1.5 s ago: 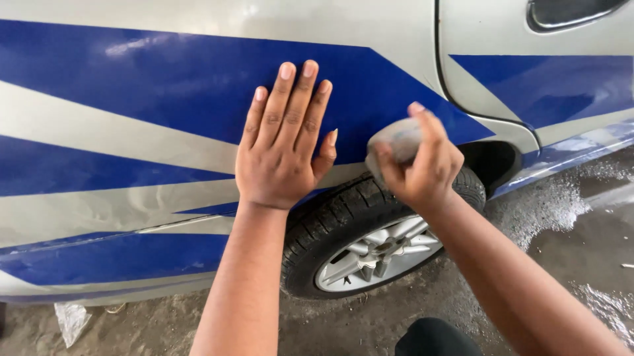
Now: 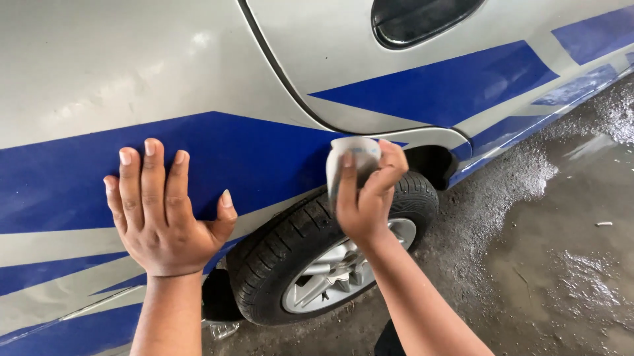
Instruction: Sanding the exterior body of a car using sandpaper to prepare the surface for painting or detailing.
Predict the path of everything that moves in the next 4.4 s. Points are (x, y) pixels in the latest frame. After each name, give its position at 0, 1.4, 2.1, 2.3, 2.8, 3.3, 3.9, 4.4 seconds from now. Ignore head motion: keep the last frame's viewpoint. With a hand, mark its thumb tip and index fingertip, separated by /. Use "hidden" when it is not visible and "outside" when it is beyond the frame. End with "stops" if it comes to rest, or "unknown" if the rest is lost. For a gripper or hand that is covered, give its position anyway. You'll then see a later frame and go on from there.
grey sandpaper sheet: (352, 168) (367, 155) (302, 166) (291, 172) (266, 188) (253, 192) (197, 238) (207, 199)
left hand: (224, 196)/(181, 155) (223, 194)/(180, 149) (220, 191)/(182, 141) (219, 188)/(185, 139) (182, 197)/(179, 149) (139, 232)/(103, 205) (104, 242)/(25, 245) (154, 238)/(135, 207)
right hand: (350, 161)/(379, 148) (337, 166)/(377, 149) (271, 190)/(315, 158) (267, 195)/(305, 161) (249, 212)/(273, 173) (230, 221)/(259, 182) (181, 257)/(205, 217) (185, 219)/(203, 191)

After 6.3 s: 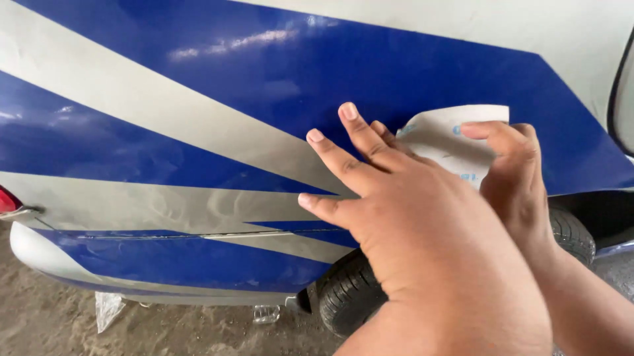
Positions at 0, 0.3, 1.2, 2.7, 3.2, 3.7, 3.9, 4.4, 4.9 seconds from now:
grey sandpaper sheet: (454, 144) (500, 147) (445, 188) (545, 143) (480, 168) (435, 172) (484, 129) (450, 150) (511, 124)
left hand: (417, 227)/(382, 165) (397, 211)/(377, 134) (388, 191)/(369, 144) (388, 147)/(379, 87) (386, 157)/(385, 83) (386, 163)/(380, 88) (383, 161)/(382, 90) (409, 148)/(382, 80) (407, 143)/(381, 84)
right hand: (436, 166)/(368, 132) (452, 174)/(533, 127) (405, 207)/(462, 172) (481, 155)/(581, 114) (411, 190)/(499, 137) (409, 187)/(412, 148) (436, 152)/(467, 100) (419, 163)/(444, 117) (462, 121)/(508, 84)

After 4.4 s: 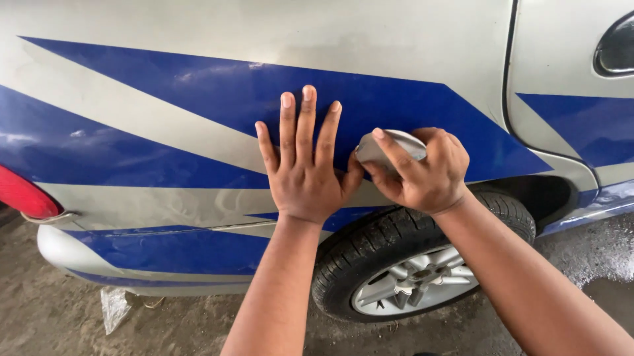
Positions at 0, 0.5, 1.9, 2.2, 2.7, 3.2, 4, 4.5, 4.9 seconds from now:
grey sandpaper sheet: (388, 150) (427, 130) (441, 132) (447, 119) (458, 111) (494, 103) (499, 111) (483, 118) (492, 118)
left hand: (358, 150)/(336, 103) (359, 146)/(336, 105) (409, 127)/(414, 81) (412, 127)/(414, 81) (411, 129)/(414, 80) (415, 129)/(415, 81) (418, 130)/(416, 81) (421, 137)/(424, 85) (426, 140)/(429, 89)
right hand: (369, 160)/(382, 128) (396, 130)/(422, 103) (410, 127)/(445, 106) (418, 113)/(453, 90) (428, 114)/(460, 86) (464, 93)/(502, 73) (468, 104)/(509, 83) (457, 114)/(494, 92) (466, 112)/(507, 93)

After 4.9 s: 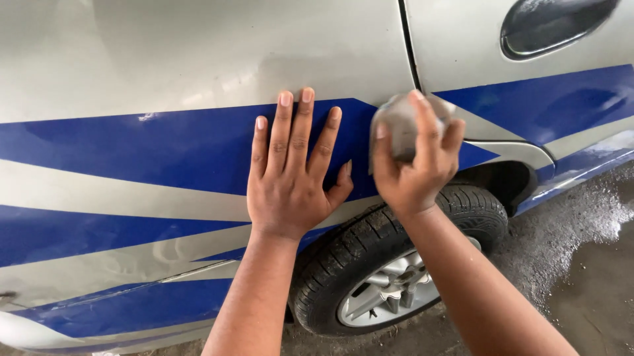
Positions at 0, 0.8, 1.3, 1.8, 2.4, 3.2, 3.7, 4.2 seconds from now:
grey sandpaper sheet: (409, 126) (414, 110) (377, 132) (419, 113) (365, 97) (305, 76) (300, 87) (312, 91)
left hand: (348, 159)/(338, 108) (346, 159)/(335, 109) (346, 162)/(337, 108) (346, 160)/(338, 109) (350, 167)/(324, 107) (241, 110)/(196, 51) (241, 115)/(202, 58) (242, 115)/(204, 59)
right hand: (384, 123)/(416, 100) (389, 106)/(418, 82) (363, 119)/(389, 97) (401, 104)/(433, 86) (337, 90)/(366, 61) (275, 69)/(293, 36) (274, 82)/(294, 49) (285, 83)/(304, 54)

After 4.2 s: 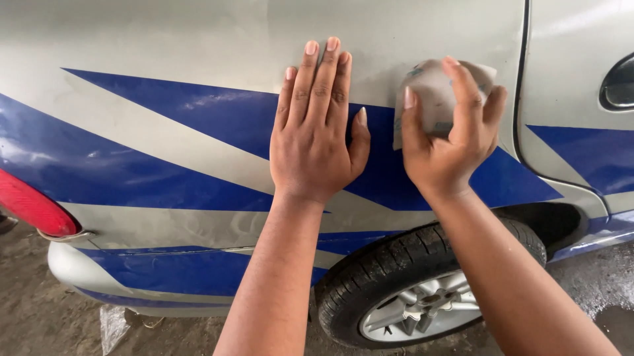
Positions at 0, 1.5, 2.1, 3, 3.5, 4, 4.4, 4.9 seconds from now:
grey sandpaper sheet: (441, 99) (443, 37) outside outside (388, 16) (380, 12) (377, 11) (394, 3)
left hand: (361, 109)/(345, 54) (362, 109)/(343, 51) (347, 50)/outside (354, 40)/outside (352, 32)/(349, 26) (344, 27)/(341, 28) (333, 25)/(339, 21) (347, 33)/outside
right hand: (415, 88)/(445, 65) (417, 27)/outside outside outside (379, 72)/outside (411, 61)/(378, 4) (392, 54)/(370, 26) (396, 51)/(380, 24)

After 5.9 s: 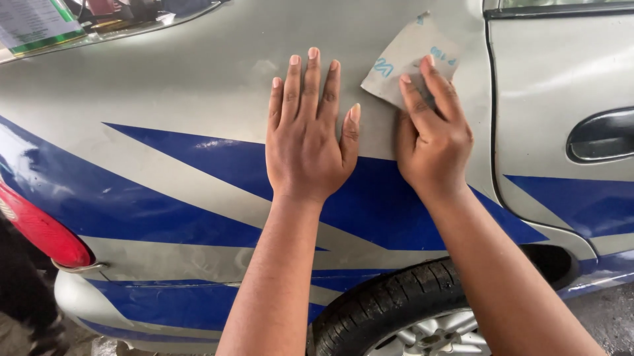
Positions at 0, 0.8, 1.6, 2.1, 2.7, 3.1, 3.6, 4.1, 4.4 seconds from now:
grey sandpaper sheet: (410, 63) (370, 109) (402, 83) (369, 115) (382, 112) (400, 117) (412, 122) (452, 99) (459, 40)
left hand: (355, 110)/(334, 63) (356, 130)/(329, 80) (357, 130)/(331, 80) (360, 135)/(329, 83) (357, 133)/(329, 81) (379, 143)/(343, 83) (416, 158)/(363, 83) (441, 159)/(386, 73) (444, 161)/(387, 72)
right hand: (412, 104)/(400, 80) (374, 144)/(363, 121) (412, 119)/(392, 100) (382, 146)/(363, 134) (396, 142)/(380, 126) (410, 147)/(396, 132) (419, 151)/(407, 133) (456, 137)/(440, 116) (461, 85)/(451, 60)

